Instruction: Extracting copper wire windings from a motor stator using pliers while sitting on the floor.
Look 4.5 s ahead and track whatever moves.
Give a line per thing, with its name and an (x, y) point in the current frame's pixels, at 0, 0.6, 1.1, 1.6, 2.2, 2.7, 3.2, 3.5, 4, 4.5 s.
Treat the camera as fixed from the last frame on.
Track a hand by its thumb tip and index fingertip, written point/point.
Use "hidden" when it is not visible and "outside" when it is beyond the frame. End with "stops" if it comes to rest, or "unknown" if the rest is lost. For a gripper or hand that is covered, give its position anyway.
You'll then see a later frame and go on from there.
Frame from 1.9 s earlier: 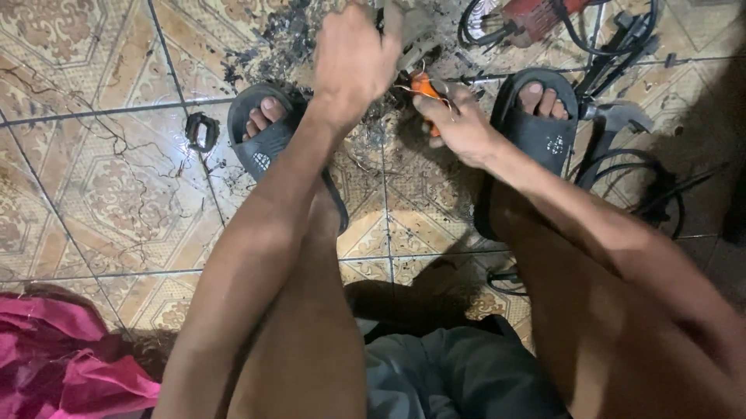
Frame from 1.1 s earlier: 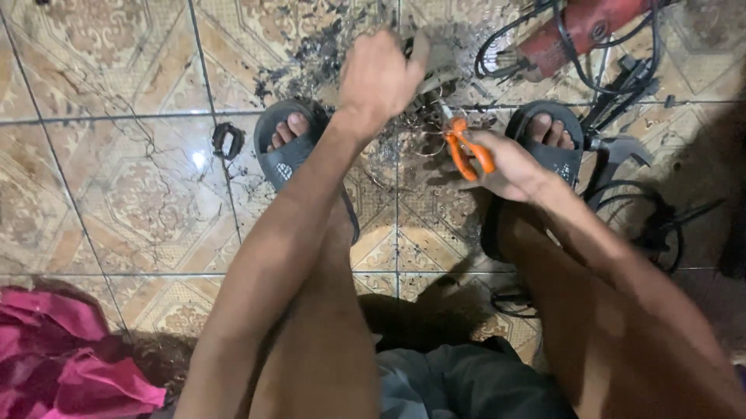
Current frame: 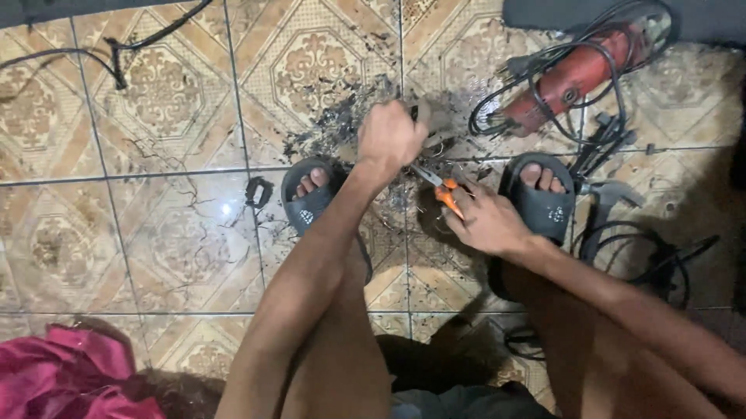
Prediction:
orange-handled needle-nose pliers: (444, 190) (463, 206) (458, 199) (451, 194) (437, 187) (436, 186) (434, 182) (433, 182) (430, 184) (423, 183)
gray metal motor stator: (422, 130) (402, 141) (393, 134) (390, 136) (392, 134) (396, 135) stops
left hand: (417, 125)/(406, 136) (402, 132)/(386, 123) (402, 117)/(383, 130) (399, 115)/(381, 125) (406, 112)/(380, 120) (406, 114)/(385, 121) (404, 115)/(381, 133) (402, 114)/(380, 134) (402, 112)/(381, 140) (402, 109)/(379, 130)
right hand: (447, 214)/(454, 198) (468, 225)/(473, 232) (464, 203)/(461, 205) (462, 199)/(463, 203) (448, 200)/(445, 193) (440, 183)/(435, 190) (438, 197)/(441, 188) (441, 181)/(429, 188) (429, 188)/(426, 190) (438, 201)/(436, 192)

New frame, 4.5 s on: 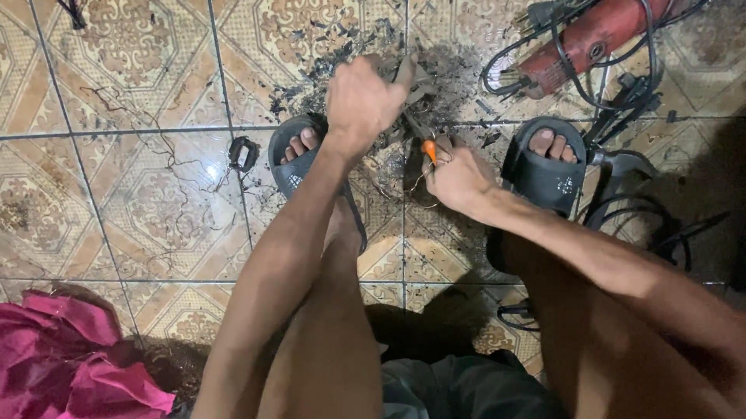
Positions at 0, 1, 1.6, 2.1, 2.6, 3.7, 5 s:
orange-handled needle-nose pliers: (428, 145) (422, 131) (425, 136) (424, 131) (424, 133) (419, 129) (420, 147)
left hand: (409, 56)/(381, 81) (411, 57)/(389, 81) (408, 51)/(390, 83) (406, 51)/(383, 74) (408, 55)/(384, 74) (410, 42)/(387, 72) (397, 36)/(375, 74)
right hand: (444, 166)/(442, 156) (439, 153)/(442, 139) (435, 137)/(439, 150) (421, 141)/(419, 136) (430, 141)/(425, 151) (423, 140)/(428, 142) (427, 172)/(425, 150)

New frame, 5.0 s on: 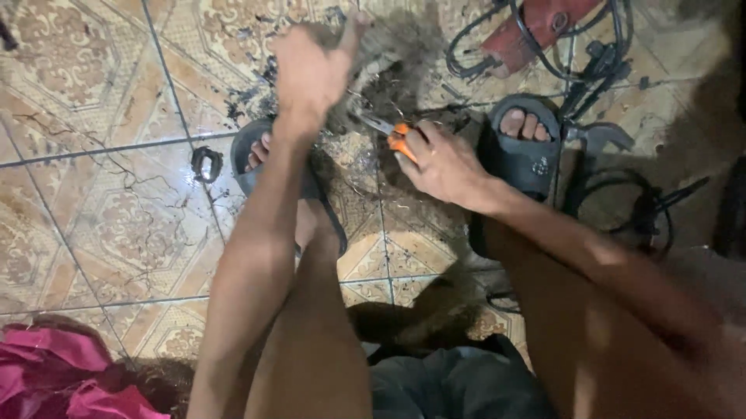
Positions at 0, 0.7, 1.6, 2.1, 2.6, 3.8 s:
orange-handled needle-nose pliers: (397, 135) (470, 138) (404, 153) (393, 155) (394, 152) (398, 146)
gray metal motor stator: (364, 64) (344, 73) (329, 85) (327, 91) (332, 83) (327, 82)
left hand: (358, 19)/(340, 62) (329, 54)/(320, 57) (348, 44)/(325, 63) (311, 81)/(304, 85) (321, 74)/(301, 91) (319, 76)/(297, 82)
right hand: (407, 160)/(403, 137) (481, 144)/(457, 145) (414, 150)/(405, 164) (397, 151)/(393, 167) (405, 167)/(400, 164) (405, 156)/(400, 157)

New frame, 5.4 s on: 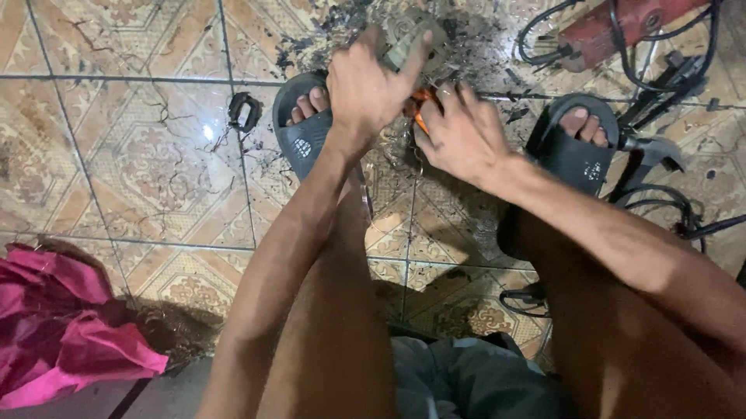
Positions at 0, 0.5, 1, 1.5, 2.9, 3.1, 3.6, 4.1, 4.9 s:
orange-handled needle-nose pliers: (421, 102) (490, 165) (573, 181) (643, 146) (482, 97) (429, 122) (512, 169) (601, 288) (611, 261)
gray metal motor stator: (408, 44) (405, 39) (411, 50) (407, 53) (412, 21) (422, 46) (424, 35) (488, 147) (537, 225)
left hand: (420, 34)/(385, 57) (404, 19)/(363, 13) (411, 30)/(371, 30) (418, 22)/(379, 55) outside/(409, 12) (433, 1)/(400, 39) outside/(398, 20) (504, 133)/(462, 142) (546, 235)/(521, 210)
right hand: (451, 123)/(453, 97) (492, 182)/(484, 168) (581, 218)/(587, 198) (658, 154)/(641, 148) (485, 122)/(495, 110) (450, 127)/(447, 107) (518, 200)/(516, 172) (614, 302)/(610, 276) (630, 275)/(617, 257)

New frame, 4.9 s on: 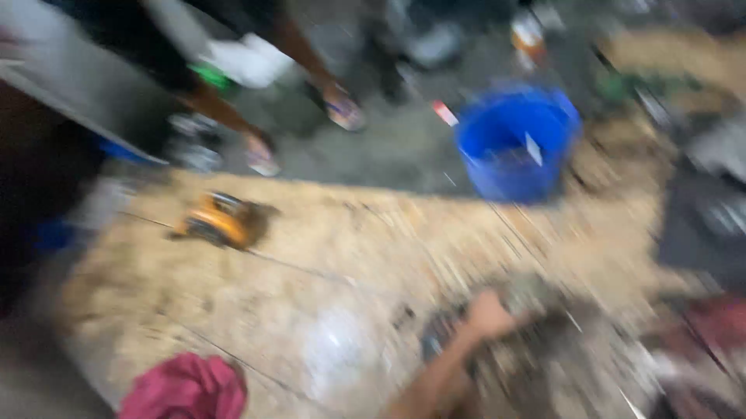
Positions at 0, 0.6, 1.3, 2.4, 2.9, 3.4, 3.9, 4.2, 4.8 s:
orange-handled needle-nose pliers: (594, 341) (587, 305) (502, 209) (481, 207) (479, 208) (488, 201) (469, 198) (466, 215) (518, 273)
gray metal motor stator: (525, 305) (437, 165) (438, 170) (445, 169) (445, 166) (442, 163) (444, 162) (444, 163) (444, 172)
left hand: (532, 311)/(511, 294) (455, 155)/(419, 131) (456, 168)/(430, 154) (464, 162)/(437, 156) (468, 157)/(440, 153) (468, 151)/(438, 147) (475, 159)/(443, 152) (469, 154)/(440, 151) (467, 150)/(439, 147)
right hand: (620, 361)/(606, 346) (609, 326)/(601, 320) (504, 216)/(506, 223) (485, 217)/(482, 213) (475, 222)/(479, 211) (492, 202)/(489, 200) (473, 217)/(474, 215) (464, 237)/(468, 222) (529, 293)/(524, 277)

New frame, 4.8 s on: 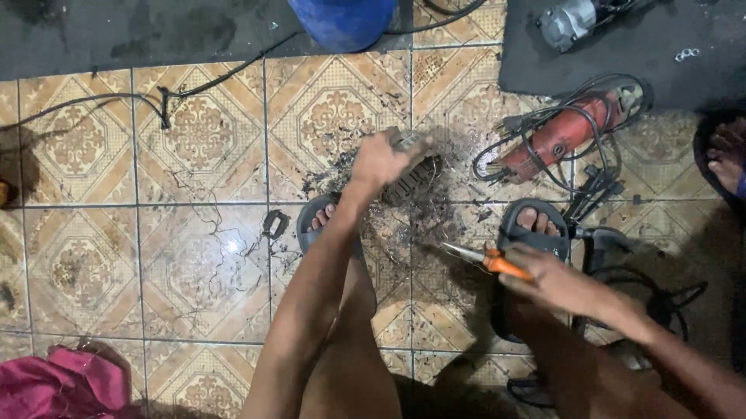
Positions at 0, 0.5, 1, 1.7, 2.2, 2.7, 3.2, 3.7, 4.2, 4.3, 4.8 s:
orange-handled needle-nose pliers: (493, 261) (505, 244) (475, 210) (464, 205) (432, 195) (443, 210) (454, 193) (449, 194) (435, 209) (436, 223) (482, 251)
left hand: (426, 140)/(401, 141) (394, 160)/(382, 192) (411, 133)/(392, 165) (415, 139)/(399, 155) (417, 141)/(400, 158) (418, 143)/(400, 165) (413, 138)/(402, 169) (419, 145)/(404, 168) (417, 142)/(402, 163) (420, 146)/(403, 166) (422, 149)/(405, 158)
right hand: (505, 281)/(500, 265) (511, 250)/(511, 257) (479, 208)/(482, 201) (472, 212)/(470, 211) (429, 218)/(440, 212) (447, 218)/(446, 214) (449, 192)/(450, 191) (448, 191)/(452, 195) (439, 229)/(444, 208) (444, 247)/(446, 226) (489, 265)/(489, 261)

